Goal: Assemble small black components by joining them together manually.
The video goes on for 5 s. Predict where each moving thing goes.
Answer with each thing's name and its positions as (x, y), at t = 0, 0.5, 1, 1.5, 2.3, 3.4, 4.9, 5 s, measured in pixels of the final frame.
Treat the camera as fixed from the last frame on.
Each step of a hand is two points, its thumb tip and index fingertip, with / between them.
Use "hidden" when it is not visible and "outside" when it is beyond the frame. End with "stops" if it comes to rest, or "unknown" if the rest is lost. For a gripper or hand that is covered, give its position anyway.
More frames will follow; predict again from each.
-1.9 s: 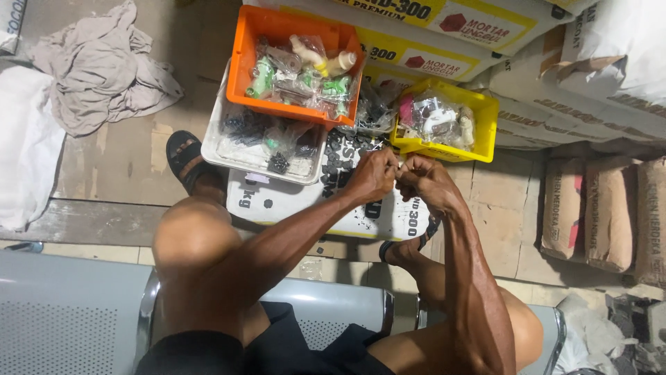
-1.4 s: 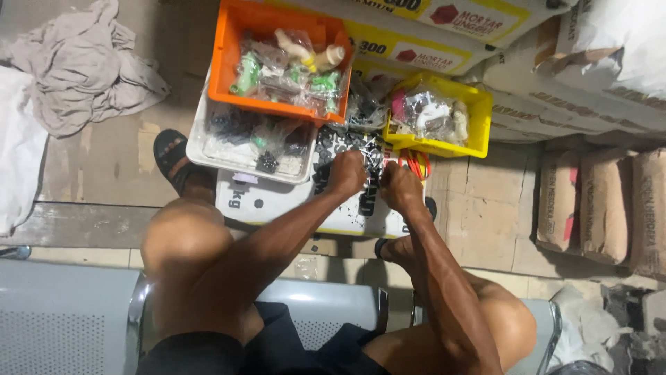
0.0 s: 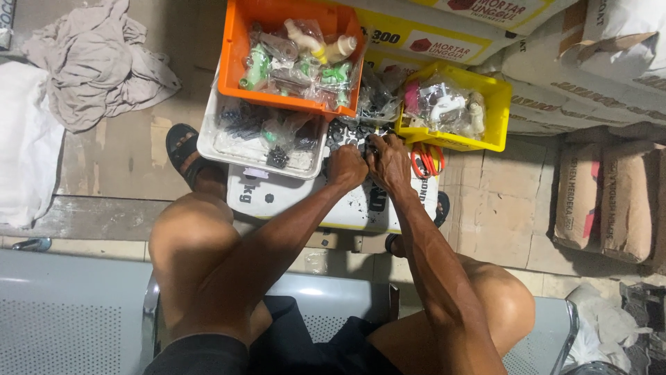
small metal nail with black head: hidden (380, 139) (398, 154) (393, 137) (397, 155) hidden hidden hidden
small metal nail with black head: hidden hidden hidden hidden hidden (411, 149) (422, 138) (422, 139)
left hand: (359, 159)/(362, 162) (376, 144)/(381, 144) (396, 152)/(399, 152) (392, 140)/(399, 138) (343, 193)/(351, 190) (400, 137)/(400, 131) (412, 139)/(418, 133) (413, 139)/(420, 133)
right hand: (370, 154)/(371, 140) (383, 146)/(387, 135) (406, 158)/(407, 157) (400, 142)/(401, 145) (397, 154)/(398, 155) (423, 155)/(421, 144) (428, 144)/(432, 133) (423, 144)/(429, 130)

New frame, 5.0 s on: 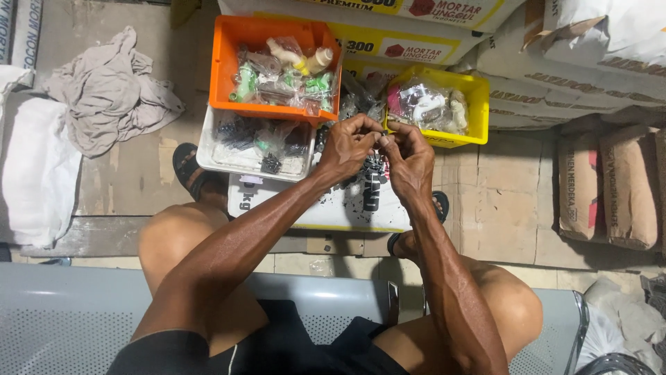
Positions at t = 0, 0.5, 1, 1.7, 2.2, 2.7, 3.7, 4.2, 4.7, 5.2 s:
small metal nail with black head: (384, 133) (366, 149) hidden hidden hidden hidden hidden hidden hidden hidden
small metal nail with black head: hidden hidden (352, 165) (364, 157) (371, 151) (365, 142) (367, 139) (365, 161) hidden hidden
left hand: (377, 135)/(383, 129) (344, 191)/(342, 190) (346, 183)/(349, 178) (355, 151)/(358, 149) (368, 151)/(370, 148) (355, 134)/(354, 129) (360, 143)/(365, 140) (350, 179)/(352, 177) (349, 182)/(351, 183) (355, 162)/(359, 158)
right hand: (383, 137)/(388, 124) (366, 159)/(364, 154) (356, 173)/(354, 165) (369, 156)/(367, 149) (376, 143)/(373, 143) (369, 148)/(369, 137) (362, 153)/(369, 139) (364, 161)/(370, 157) (368, 180)/(369, 174) (377, 161)/(372, 154)

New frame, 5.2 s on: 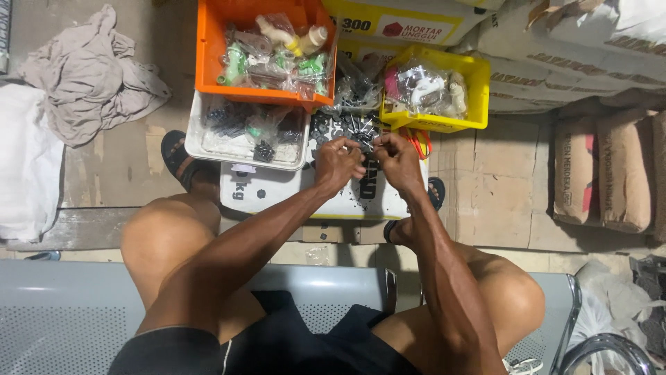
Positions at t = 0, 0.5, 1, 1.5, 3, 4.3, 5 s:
small metal nail with black head: (348, 148) (364, 146) (364, 146) (367, 146) (361, 158) (372, 151) hidden
left hand: (355, 152)/(359, 148) (352, 140)/(350, 131) (353, 143)/(353, 137) (359, 148)/(369, 142) (350, 153)/(349, 148) (348, 160)/(348, 156) (337, 179)/(337, 171)
right hand: (377, 151)/(373, 144) (374, 150)/(370, 141) (371, 147)/(367, 142) (369, 148)/(371, 143) (370, 163)/(364, 158) (371, 150)/(372, 144) (388, 171)/(384, 164)

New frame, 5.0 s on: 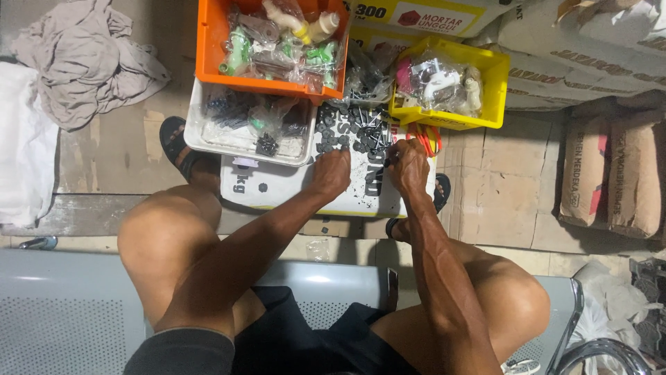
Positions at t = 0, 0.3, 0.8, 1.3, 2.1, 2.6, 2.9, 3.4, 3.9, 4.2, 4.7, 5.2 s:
small metal nail with black head: hidden hidden (389, 148) (416, 146) (389, 139) (389, 137) (383, 144) (380, 143) hidden hidden hidden hidden
small metal nail with black head: hidden hidden hidden hidden hidden hidden hidden hidden hidden (344, 147) (366, 143) (369, 147)
left hand: (341, 170)/(342, 161) (340, 160)/(344, 150) (345, 148)/(347, 153) (378, 135)/(379, 130) (378, 132)/(379, 126) (383, 138)/(388, 135) (377, 143)/(384, 139) (333, 182)/(336, 177) (339, 162)/(341, 160) (340, 155)/(342, 155) (356, 136)/(360, 132) (360, 137)/(362, 133)
right hand: (394, 163)/(390, 156) (390, 163)/(390, 160) (392, 154)/(388, 145) (420, 150)/(416, 133) (397, 149)/(394, 139) (391, 145)/(387, 135) (384, 148)/(386, 138) (378, 149)/(378, 140) (391, 180)/(387, 172) (393, 177)/(392, 175) (376, 158)/(377, 144) (378, 155)/(377, 146)

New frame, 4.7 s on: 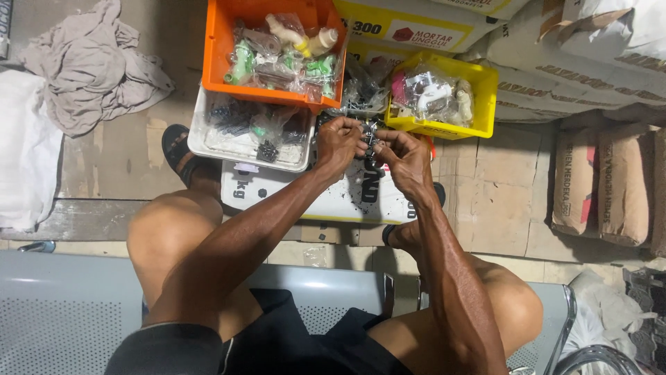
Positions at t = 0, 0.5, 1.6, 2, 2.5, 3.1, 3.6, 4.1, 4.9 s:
left hand: (357, 129)/(360, 125) (360, 129)/(362, 126) (360, 131)/(355, 122) (363, 132)/(371, 125) (356, 149)/(368, 143) (339, 170)/(340, 166) (333, 167)/(335, 163) (340, 160)/(339, 162) (349, 159)/(354, 155)
right hand: (376, 148)/(377, 135) (378, 145)/(376, 137) (371, 141)/(371, 132) (374, 143)/(375, 136) (365, 152)/(370, 149) (385, 165)/(382, 156) (382, 168)/(383, 162) (383, 175)/(382, 170) (372, 180)/(368, 177)

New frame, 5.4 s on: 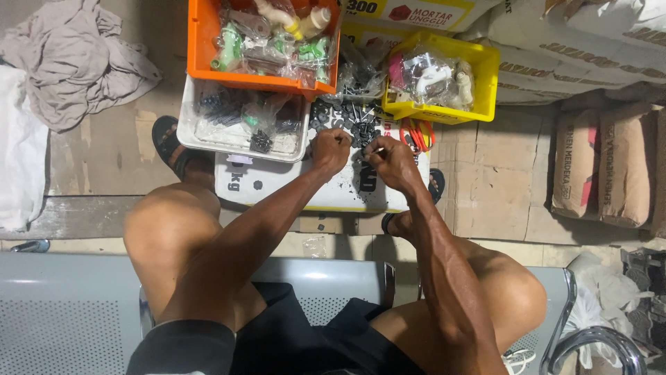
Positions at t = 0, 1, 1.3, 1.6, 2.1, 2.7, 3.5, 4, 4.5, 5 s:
small black washer: (379, 153) (370, 133) (368, 129) hidden hidden hidden hidden hidden hidden hidden
small metal nail with black head: hidden hidden hidden hidden (380, 152) (400, 145) (380, 135) (385, 134) (381, 134) hidden
left hand: (343, 140)/(351, 140) (361, 136)/(367, 132) (356, 136)/(359, 126) (339, 159)/(343, 158) (370, 169)/(373, 166) (370, 135)/(371, 131) (371, 133)/(372, 129) (376, 134)/(381, 132) (337, 165)/(338, 162) (338, 165)/(338, 159)
right hand: (365, 159)/(361, 153) (363, 139)/(369, 123) (369, 132)/(370, 124) (387, 148)/(387, 143) (386, 154)/(386, 154) (401, 145)/(400, 134) (387, 144)/(384, 135) (386, 138)/(392, 120) (376, 135)/(379, 129) (368, 153)/(365, 149)

